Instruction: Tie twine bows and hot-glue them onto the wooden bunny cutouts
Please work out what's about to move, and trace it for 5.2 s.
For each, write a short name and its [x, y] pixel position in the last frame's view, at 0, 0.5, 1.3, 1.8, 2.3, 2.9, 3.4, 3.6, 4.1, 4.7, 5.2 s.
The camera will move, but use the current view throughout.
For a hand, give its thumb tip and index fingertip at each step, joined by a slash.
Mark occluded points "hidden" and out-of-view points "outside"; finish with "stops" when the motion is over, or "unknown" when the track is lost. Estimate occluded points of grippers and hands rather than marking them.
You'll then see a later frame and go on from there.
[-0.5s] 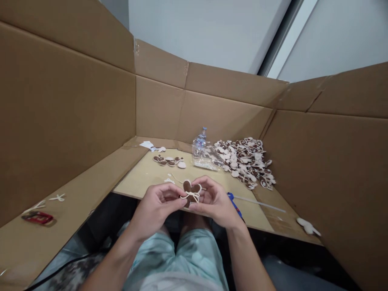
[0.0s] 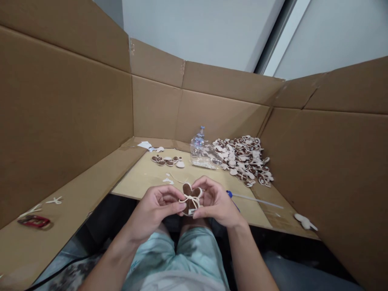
blue hot glue gun: [230, 196] [230, 196] [230, 196] [230, 196] [230, 196] [228, 193] [234, 179] [240, 181] [240, 194] [240, 196] [243, 197]
brown bunny cutout with bow: [191, 199] [193, 205] [199, 207] [201, 202] [215, 237] hidden hidden hidden hidden hidden hidden
brown bunny cutout with bow: [177, 162] [177, 162] [177, 162] [177, 162] [177, 162] [179, 159] [180, 159] [189, 166] [198, 190] stops
small white label: [192, 212] [192, 223] hidden hidden hidden hidden hidden hidden hidden hidden hidden
left hand: [188, 205]/[186, 203] [188, 218]/[183, 206] [195, 218]/[189, 209] [197, 214]/[197, 210] [176, 186]/[177, 189] [186, 167]/[185, 162] [185, 158]/[183, 155] [191, 165]/[187, 167] [197, 192]/[186, 195] [198, 195]/[186, 199] [199, 195]/[187, 198]
right hand: [194, 221]/[194, 189] [195, 235]/[206, 215] [197, 229]/[205, 217] [200, 212]/[209, 207] [213, 220]/[208, 213] [228, 202]/[228, 201] [235, 191]/[234, 182] [229, 193]/[236, 183] [233, 209]/[236, 196] [236, 212]/[238, 200] [238, 212]/[243, 198]

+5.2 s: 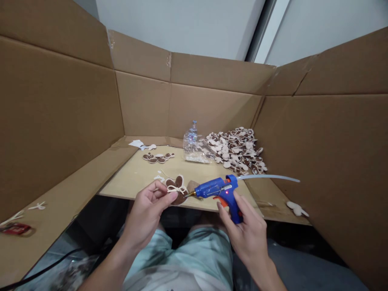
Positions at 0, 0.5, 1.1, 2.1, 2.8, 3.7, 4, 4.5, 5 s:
brown bunny cutout with bow: [176, 189] [176, 189] [172, 185] [141, 170] [137, 173] [138, 175] [139, 175] [147, 180] [152, 185]
small white label: hidden hidden hidden hidden hidden [165, 194] [171, 189] [172, 195] [169, 195]
left hand: [178, 192]/[167, 195] [177, 193]/[166, 196] [173, 188]/[163, 191] [145, 172]/[135, 174] [145, 174]/[136, 178] [146, 175]/[138, 177] [148, 177]/[142, 180] [155, 186]/[161, 181] [162, 195]/[168, 190]
right hand: [222, 205]/[227, 191] [225, 206]/[230, 192] [223, 195]/[228, 184] [151, 204]/[155, 190] [165, 201]/[163, 203] [169, 195]/[167, 195] [173, 187]/[178, 186] [178, 197]/[185, 193] [176, 199]/[182, 193]

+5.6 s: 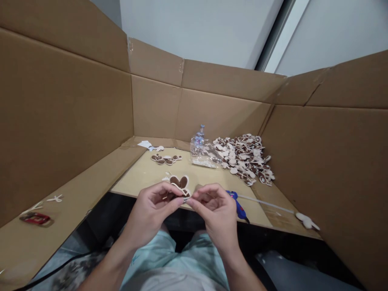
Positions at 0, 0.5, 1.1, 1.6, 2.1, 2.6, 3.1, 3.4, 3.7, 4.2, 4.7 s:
blue hot glue gun: [235, 200] [235, 200] [235, 200] [234, 194] [230, 189] [238, 183] [236, 190] [232, 194] [233, 195] [237, 196] [239, 196]
brown bunny cutout with bow: [180, 187] [183, 194] [199, 223] hidden hidden hidden hidden hidden hidden hidden hidden
brown bunny cutout with bow: [168, 162] [168, 162] [168, 162] [174, 158] [173, 162] [176, 165] [189, 176] [194, 185] stops
small white label: [186, 199] [189, 208] [203, 234] hidden hidden hidden hidden hidden hidden hidden hidden
left hand: [183, 200]/[182, 197] [190, 209]/[180, 201] [205, 253]/[205, 232] [178, 160]/[177, 156] [178, 160]/[176, 157] [181, 162]/[180, 160] [189, 183]/[191, 179] [194, 196]/[196, 187] [194, 199]/[195, 189] stops
right hand: [187, 201]/[198, 193] [199, 202]/[197, 185] [205, 221]/[202, 224] [234, 196]/[238, 183] [240, 203]/[235, 199] [236, 196]/[238, 186] [229, 203]/[233, 191] [225, 209]/[230, 194] [227, 211]/[231, 195] [230, 211]/[234, 196] [234, 212]/[238, 197]

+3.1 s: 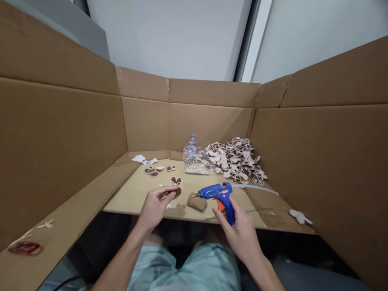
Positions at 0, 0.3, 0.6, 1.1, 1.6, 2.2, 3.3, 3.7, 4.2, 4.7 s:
blue hot glue gun: [219, 194] [215, 198] [215, 200] [217, 200] [219, 200] [220, 202] [216, 203] stops
brown bunny cutout with bow: [176, 186] [178, 194] [177, 196] [178, 197] [177, 197] [159, 185] [151, 188] [153, 190] [148, 187] [149, 188]
small white label: hidden hidden hidden hidden hidden [168, 204] [163, 213] [163, 216] hidden hidden
left hand: [177, 192]/[180, 189] [180, 205]/[183, 196] [180, 208]/[182, 198] [180, 208]/[181, 198] [180, 209]/[180, 199] [163, 193]/[162, 184] [157, 194]/[159, 185] [159, 196]/[161, 186] [155, 193]/[157, 184] [155, 194]/[157, 185]
right hand: [216, 209]/[221, 196] [212, 214]/[217, 199] [214, 217]/[218, 200] [216, 216]/[220, 200] [219, 216]/[224, 201] [221, 205]/[224, 201] [172, 218]/[168, 219] [173, 219]/[169, 221] [177, 193]/[174, 194] unknown

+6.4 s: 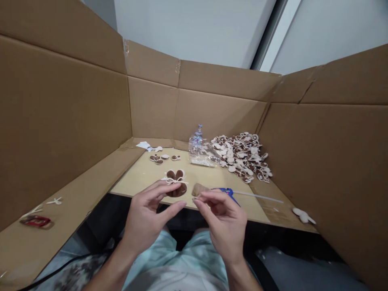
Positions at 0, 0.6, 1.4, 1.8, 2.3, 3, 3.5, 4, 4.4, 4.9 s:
blue hot glue gun: [226, 192] [226, 192] [226, 192] [226, 192] [226, 192] [226, 192] [226, 192] [226, 192] [225, 193] [233, 182]
brown bunny cutout with bow: [176, 183] [176, 183] [179, 187] [181, 189] [184, 191] [192, 201] [203, 221] hidden hidden hidden
brown bunny cutout with bow: [157, 160] [157, 160] [157, 160] [157, 160] [157, 160] [157, 160] [157, 160] [157, 160] [164, 164] [175, 171]
left hand: [182, 203]/[183, 186] [182, 202]/[183, 186] [184, 203]/[186, 193] [185, 203]/[188, 196] [186, 208]/[187, 199] [194, 220]/[189, 206] [206, 241]/[207, 230] [166, 162]/[164, 162] unknown
right hand: [198, 202]/[201, 197] [200, 205]/[208, 196] [195, 205]/[203, 198] [195, 206]/[201, 201] [193, 206]/[201, 201] [198, 208]/[192, 194] [207, 227]/[203, 223] [231, 195]/[236, 181] [235, 203]/[231, 201] [236, 195]/[236, 183]

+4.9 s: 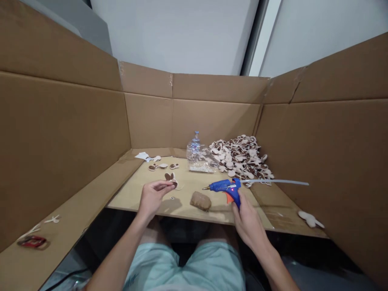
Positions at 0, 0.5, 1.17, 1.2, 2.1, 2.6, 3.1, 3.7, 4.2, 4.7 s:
blue hot glue gun: [229, 188] [220, 200] [222, 202] [222, 202] [226, 195] [221, 202] [221, 206] stops
brown bunny cutout with bow: [171, 181] [180, 198] [179, 201] [179, 201] [174, 196] [152, 184] [145, 188] [154, 194] [158, 197] [158, 198]
small white label: [173, 198] [173, 198] [173, 198] [173, 198] [173, 198] [173, 198] [177, 201] [183, 205] [186, 203] [184, 209]
left hand: [175, 185]/[173, 183] [184, 208]/[187, 200] [184, 212]/[187, 202] [184, 213]/[187, 202] [177, 205]/[178, 196] [158, 191]/[158, 183] [156, 192]/[158, 185] [166, 200]/[169, 192] [171, 205]/[174, 198] [172, 207]/[176, 200]
right hand: [234, 202]/[233, 189] [220, 217]/[224, 201] [225, 220]/[229, 203] [226, 221]/[229, 203] [229, 208]/[232, 197] [220, 207]/[224, 201] [172, 217]/[167, 210] [186, 209]/[184, 207] [189, 204]/[194, 202] [185, 211]/[195, 206]

